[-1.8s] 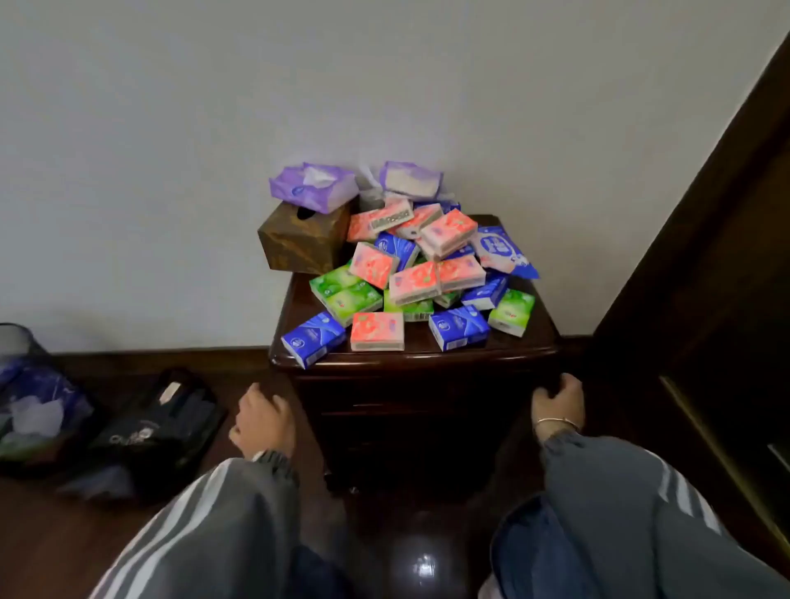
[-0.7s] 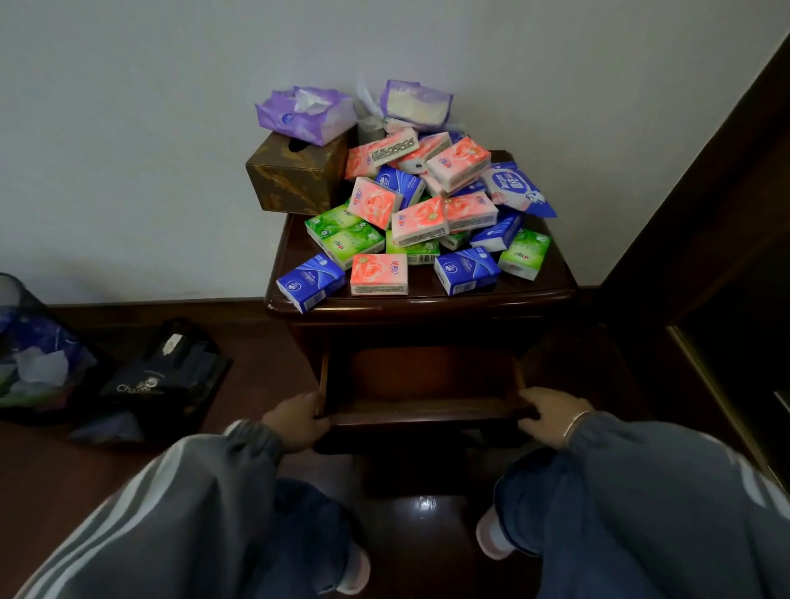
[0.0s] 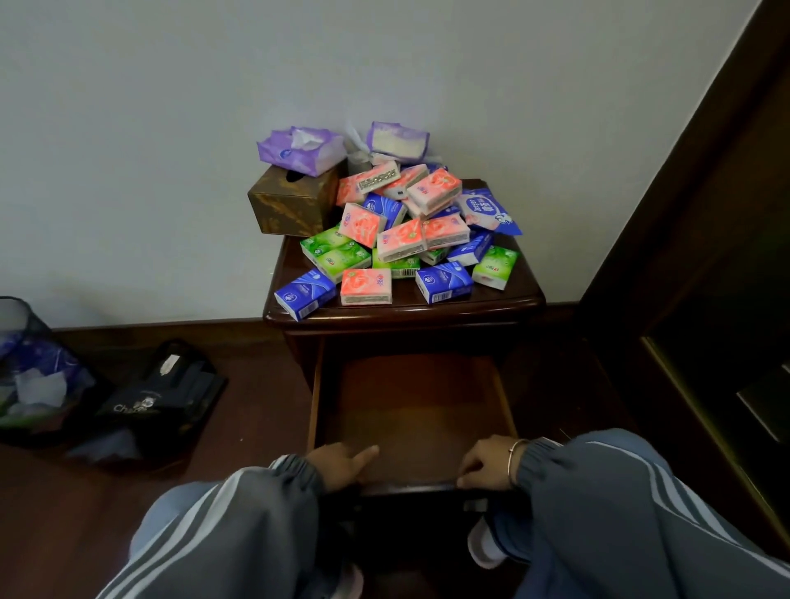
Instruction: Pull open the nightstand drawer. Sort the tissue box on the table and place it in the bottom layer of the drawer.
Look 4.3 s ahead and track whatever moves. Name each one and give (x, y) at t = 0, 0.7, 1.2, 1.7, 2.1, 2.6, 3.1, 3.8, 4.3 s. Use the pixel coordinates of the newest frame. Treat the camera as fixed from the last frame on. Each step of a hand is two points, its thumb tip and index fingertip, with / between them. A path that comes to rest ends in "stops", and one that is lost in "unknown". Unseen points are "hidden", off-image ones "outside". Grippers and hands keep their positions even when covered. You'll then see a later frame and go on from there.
dark wooden nightstand drawer: (412, 422) (412, 437) (413, 447) stops
blue pocket tissue pack: (305, 294) (305, 294) (316, 291) (301, 296) (377, 309) (395, 313) (280, 283) (259, 292) (250, 292)
blue pocket tissue pack: (443, 282) (443, 282) (434, 285) (442, 292) (398, 312) (381, 337) (292, 302) (276, 308) (268, 307)
pair of green pocket tissue packs: (336, 253) (336, 253) (336, 253) (336, 253) (336, 253) (336, 253) (336, 253) (330, 247) (312, 264)
left hand: (377, 444)/(356, 483) (372, 466)/(359, 483) (307, 268)/(283, 251) (314, 288)/(295, 295) (365, 279)/(400, 298) (392, 293)/(416, 314) (285, 262)/(302, 275) (252, 271)/(278, 282) (239, 271)/(261, 279)
right hand: (454, 482)/(460, 480) (456, 484)/(461, 485) (432, 294)/(435, 252) (447, 324)/(440, 291) (408, 325)/(394, 297) (424, 360)/(403, 327) (432, 294)/(422, 283) (301, 282)/(304, 244) (306, 287)/(308, 243)

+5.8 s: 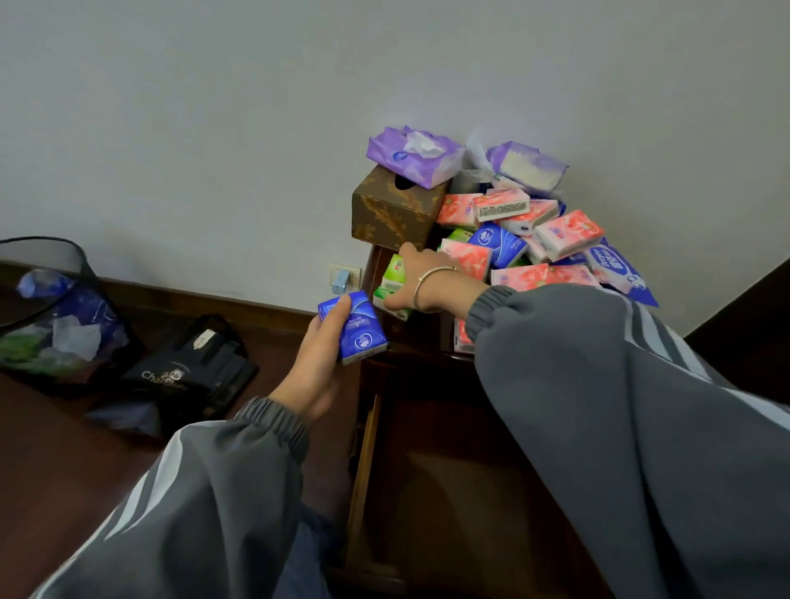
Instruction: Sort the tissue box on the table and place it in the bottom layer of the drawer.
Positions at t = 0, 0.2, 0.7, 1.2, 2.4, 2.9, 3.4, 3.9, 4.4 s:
blue pocket tissue pack: (344, 319) (340, 332) (445, 495) (411, 541) hidden hidden hidden hidden hidden
blue pocket tissue pack: (359, 335) (359, 354) (446, 496) (423, 536) hidden (384, 535) stops
pair of green pocket tissue packs: (395, 287) (411, 288) (568, 492) (549, 506) (481, 489) (462, 502) (435, 538) (412, 540) (424, 542)
left hand: (350, 299)/(356, 306) (347, 316)/(354, 323) (432, 453)/(443, 473) (424, 518)/(395, 498) (461, 484)/(468, 480) (423, 484)/(424, 478) (368, 475)/(362, 469) (366, 479)/(361, 469) (412, 366)/(413, 350)
right hand: (378, 301)/(406, 259) (393, 307)/(421, 265) (540, 485)/(550, 466) (531, 498)/(540, 487) (474, 468)/(494, 473) (462, 485)/(448, 495) (441, 506)/(462, 504) (407, 547)/(433, 493) (646, 374)/(644, 352)

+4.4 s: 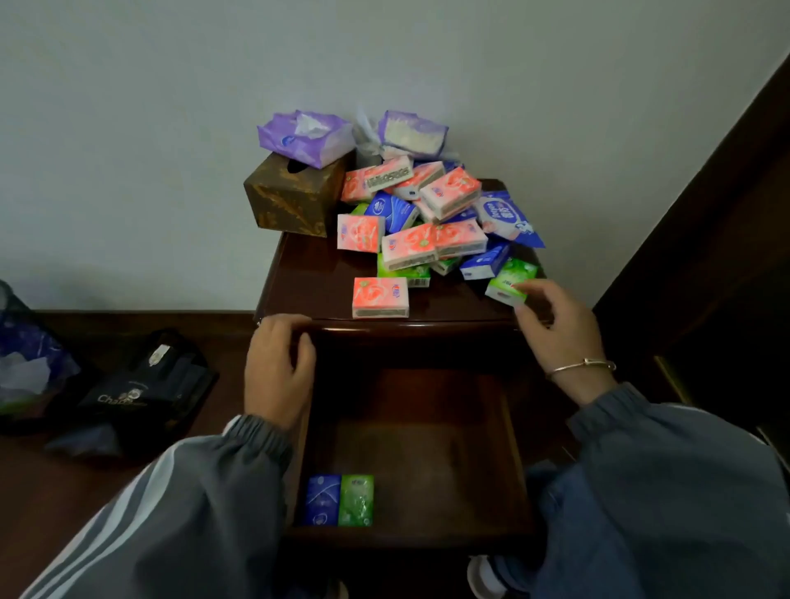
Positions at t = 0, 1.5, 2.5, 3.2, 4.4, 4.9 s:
pink pocket tissue pack: (380, 296) (380, 296) (317, 276) stops
pink pocket tissue pack: (409, 247) (375, 281) (300, 269) stops
green pocket tissue pack: (511, 280) (511, 280) (508, 280) (522, 289) (385, 261) (391, 269)
green pocket tissue pack: (405, 273) (405, 273) (405, 273) (405, 273) (405, 273) (388, 293)
left hand: (303, 335)/(305, 321) (384, 298)/(387, 254) (315, 288)/(280, 250) (318, 276)/(286, 245) stops
right hand: (516, 307)/(514, 287) (479, 300)/(500, 257) (488, 303)/(519, 263) (497, 310)/(528, 270) (396, 285)/(383, 242) (402, 301)/(370, 243)

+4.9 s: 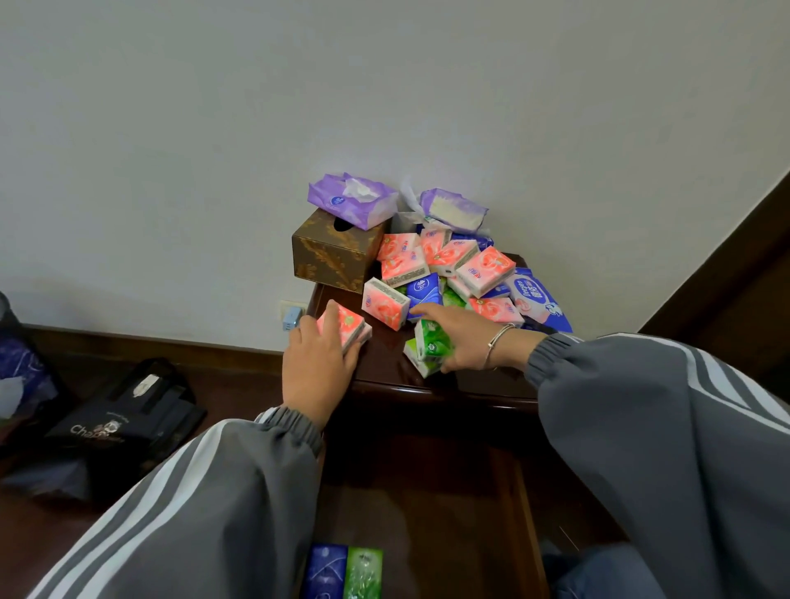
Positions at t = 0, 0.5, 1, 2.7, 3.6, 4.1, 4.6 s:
pink pocket tissue pack: (357, 333) (357, 333) (358, 335) (339, 502) (483, 550) (493, 596) hidden
pink pocket tissue pack: (342, 324) (343, 323) (342, 325) (319, 502) (478, 562) (497, 590) outside
green pocket tissue pack: (432, 338) (423, 334) (429, 333) (399, 581) stops
green pocket tissue pack: (421, 359) (430, 360) (427, 359) (399, 591) hidden hidden hidden
left hand: (358, 336)/(327, 301) (358, 337)/(326, 300) (358, 337)/(327, 300) (342, 505)/(307, 471) (327, 546)/(312, 540) stops
right hand: (439, 371)/(411, 309) (412, 295)/(446, 312) (447, 366)/(415, 314) (393, 544)/(411, 540) (482, 546)/(477, 522) (507, 588)/(474, 543) outside/(472, 585)

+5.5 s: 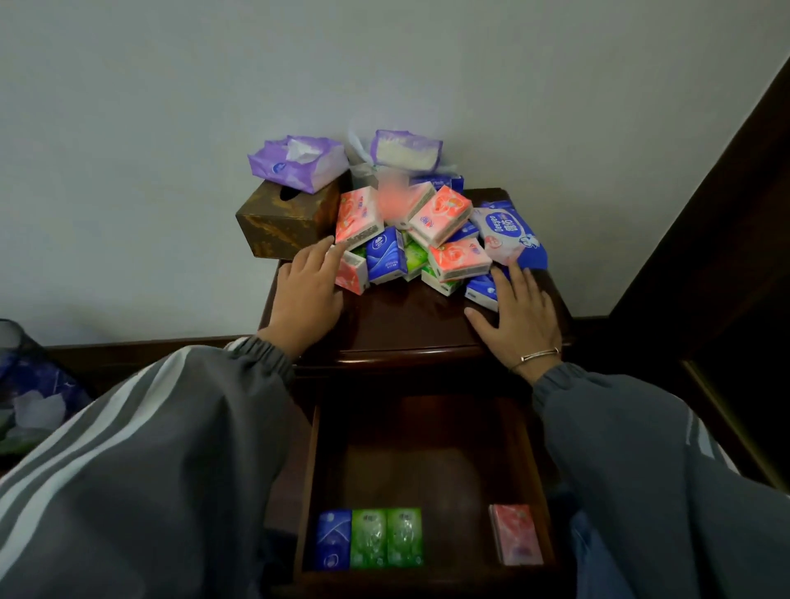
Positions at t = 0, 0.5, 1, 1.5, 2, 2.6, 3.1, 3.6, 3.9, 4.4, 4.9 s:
pink pocket tissue pack: (351, 272) (358, 235) (370, 253) (368, 264) (360, 304) (359, 305) (359, 305) (359, 305) (359, 305) (350, 303) (365, 273)
pink pocket tissue pack: (358, 217) (361, 207) (351, 269) (337, 281) (322, 316) (320, 302) stops
pink pocket tissue pack: (439, 216) (439, 216) (439, 216) (439, 216) (439, 216) (439, 216) (439, 216) (439, 216) (439, 216) (369, 290) (381, 270)
blue pocket tissue pack: (385, 256) (385, 256) (385, 256) (385, 256) (385, 256) (408, 274) (369, 228) (409, 350) (380, 427) (250, 407) (251, 422)
blue pocket tissue pack: (484, 291) (484, 291) (484, 291) (484, 291) (484, 291) (491, 289) (492, 294) (468, 332) (406, 406) (255, 389) (257, 408)
left hand: (337, 291)/(339, 242) (367, 241)/(352, 227) (382, 257)/(363, 234) (369, 255)/(336, 235) (369, 281)/(344, 247) (421, 289)/(382, 267) (390, 260)/(353, 204) (420, 386)/(402, 289) (417, 394)/(410, 348) (288, 366)/(291, 363) (283, 390)/(291, 373)
right hand: (468, 310)/(496, 268) (470, 310)/(496, 273) (471, 312)/(494, 272) (473, 310)/(493, 272) (479, 311)/(495, 275) (480, 311)/(496, 277) (480, 311)/(496, 280) (455, 357)/(474, 298) (403, 435)/(417, 323) (342, 322)/(377, 253) (378, 294)/(382, 246)

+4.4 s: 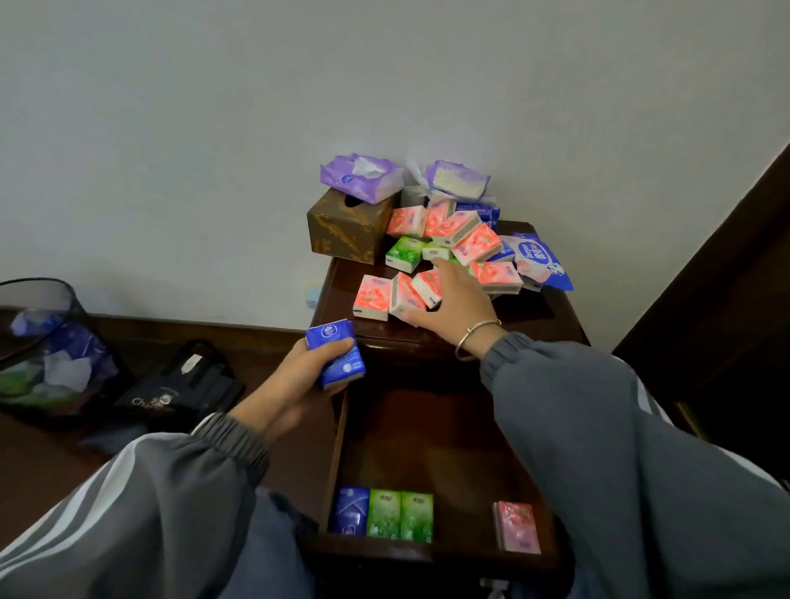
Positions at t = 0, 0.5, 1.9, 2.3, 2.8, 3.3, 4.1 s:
pink pocket tissue pack: (406, 298) (421, 275) (447, 525) hidden hidden hidden hidden
pink pocket tissue pack: (428, 288) (438, 274) (470, 517) (451, 519) stops
blue pocket tissue pack: (338, 362) (330, 371) (387, 474) (386, 470) (422, 460) (487, 482) hidden
blue pocket tissue pack: (336, 352) (334, 369) (378, 478) (377, 475) (415, 487) (495, 496) (483, 524)
left hand: (354, 341)/(353, 341) (350, 359)/(347, 351) (395, 474)/(383, 473) (394, 473)/(383, 472) (432, 492)/(421, 461) (370, 457)/(349, 429) (361, 470)/(340, 452)
right hand: (400, 312)/(433, 260) (430, 294)/(438, 254) (470, 521)/(467, 500) (447, 531)/(440, 502) (425, 461)/(418, 450) (487, 487)/(482, 468) (472, 522)/(472, 507)

